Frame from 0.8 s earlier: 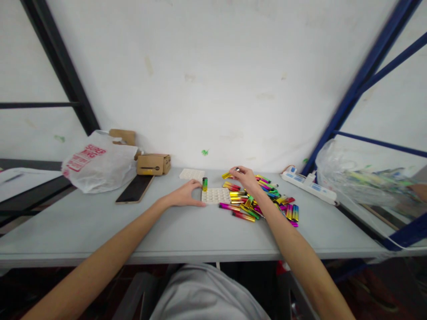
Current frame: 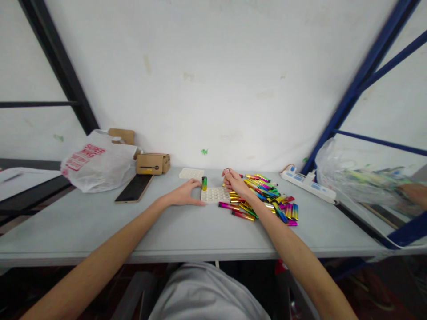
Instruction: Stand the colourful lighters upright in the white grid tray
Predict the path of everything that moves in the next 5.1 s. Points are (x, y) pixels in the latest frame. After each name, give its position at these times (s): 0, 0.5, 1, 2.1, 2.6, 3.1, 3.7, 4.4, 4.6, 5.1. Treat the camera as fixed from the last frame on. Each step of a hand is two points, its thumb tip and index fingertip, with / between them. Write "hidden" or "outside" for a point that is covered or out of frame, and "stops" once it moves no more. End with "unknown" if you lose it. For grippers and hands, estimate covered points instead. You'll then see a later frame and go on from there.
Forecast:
gold metallic lighter: (226, 180) (226, 179) (217, 183) (205, 187) stops
magenta and gold lighter: hidden hidden (234, 176) (234, 176) (234, 176) (234, 180) (231, 173) (227, 179) (224, 182) (222, 183)
right hand: (224, 171)/(224, 178) (222, 177)/(228, 185) (214, 178)/(217, 184) (206, 190)/(210, 188) (235, 179)/(234, 177) (235, 182)/(235, 183) (227, 172)/(230, 179) (226, 167)/(229, 183) (222, 171)/(227, 186) (220, 172)/(222, 188)

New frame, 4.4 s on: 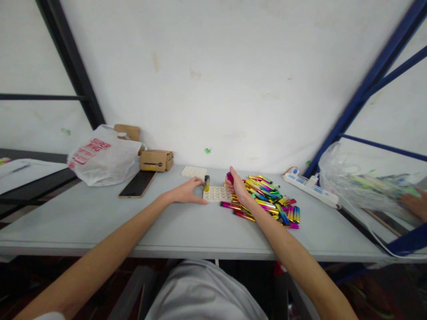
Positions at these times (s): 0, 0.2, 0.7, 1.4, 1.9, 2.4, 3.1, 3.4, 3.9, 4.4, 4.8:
magenta and gold lighter: (230, 179) (227, 181) (225, 182) (217, 186) (210, 187) stops
red and gold lighter: hidden hidden hidden hidden hidden hidden (237, 180) (236, 175) (234, 175) (229, 181) (225, 182)
right hand: (229, 166)/(231, 183) (224, 171)/(229, 186) (223, 171)/(224, 188) (215, 179)/(218, 184) (211, 183)/(211, 185) (209, 187)/(209, 186) (242, 182)/(238, 176) (237, 177)/(237, 169) (231, 168)/(231, 170) (227, 173)/(228, 185) (225, 169)/(217, 182)

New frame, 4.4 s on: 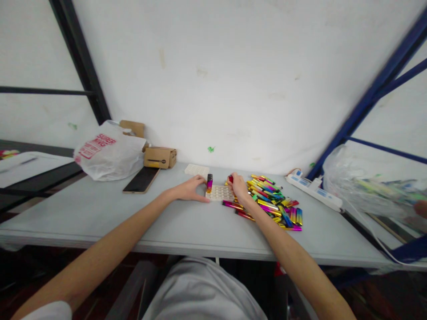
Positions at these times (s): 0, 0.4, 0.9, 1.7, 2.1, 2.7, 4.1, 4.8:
red and gold lighter: (232, 180) (228, 181) (213, 187) (209, 188) stops
green and gold lighter: hidden hidden hidden hidden hidden (241, 185) (228, 184) (213, 189)
right hand: (230, 172)/(231, 184) (228, 168)/(220, 181) (215, 182)/(214, 183) (218, 185)/(221, 190) (252, 192)/(250, 193) (244, 190)/(241, 187) (225, 174)/(223, 190) (215, 183)/(216, 189)

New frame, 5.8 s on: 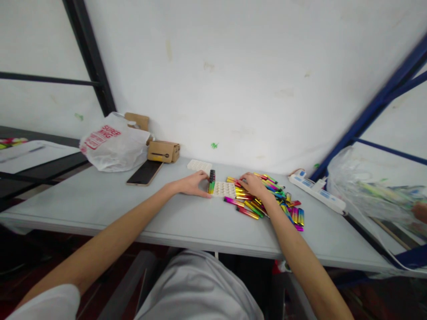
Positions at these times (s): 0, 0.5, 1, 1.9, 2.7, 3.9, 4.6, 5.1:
red and gold lighter: (233, 180) (235, 176) (239, 174) (237, 178) (223, 181) stops
red and gold lighter: hidden hidden (234, 184) hidden hidden (237, 175) (236, 178) (239, 178)
right hand: (239, 181)/(240, 182) (239, 176)/(239, 177) (241, 165)/(239, 166) (237, 166)/(235, 183) (225, 176)/(227, 175) (234, 176)/(234, 173) (234, 169)/(231, 172) (239, 165)/(241, 180)

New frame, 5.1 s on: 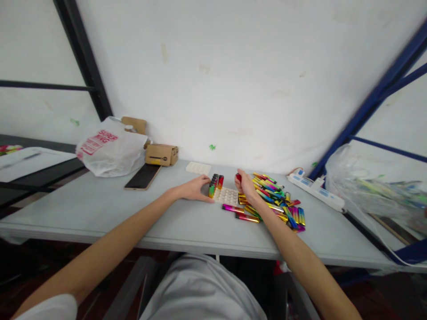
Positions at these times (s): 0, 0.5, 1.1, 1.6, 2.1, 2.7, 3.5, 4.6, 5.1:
red and gold lighter: (238, 180) (236, 179) (225, 185) (220, 186) (220, 185) (220, 185) (220, 185) (220, 185) hidden
gold metallic lighter: hidden hidden hidden hidden hidden (246, 173) (237, 179) (228, 183) (220, 189)
right hand: (237, 166)/(240, 181) (237, 166)/(231, 182) (225, 177)/(228, 182) (217, 182)/(222, 184) (244, 174)/(244, 175) (243, 172)/(240, 171) (234, 171)/(232, 177) (224, 177)/(225, 181) (220, 184)/(225, 187)

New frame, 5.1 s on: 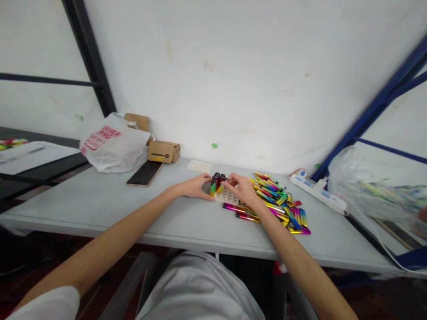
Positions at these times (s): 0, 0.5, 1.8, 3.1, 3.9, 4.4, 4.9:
red and gold lighter: hidden hidden (257, 180) (241, 176) (232, 179) (221, 188) (219, 188)
right hand: (222, 183)/(227, 185) (223, 183)/(228, 187) (257, 179)/(257, 181) (244, 163)/(240, 180) (232, 169)/(227, 180) (221, 184)/(224, 184) (237, 171)/(236, 179)

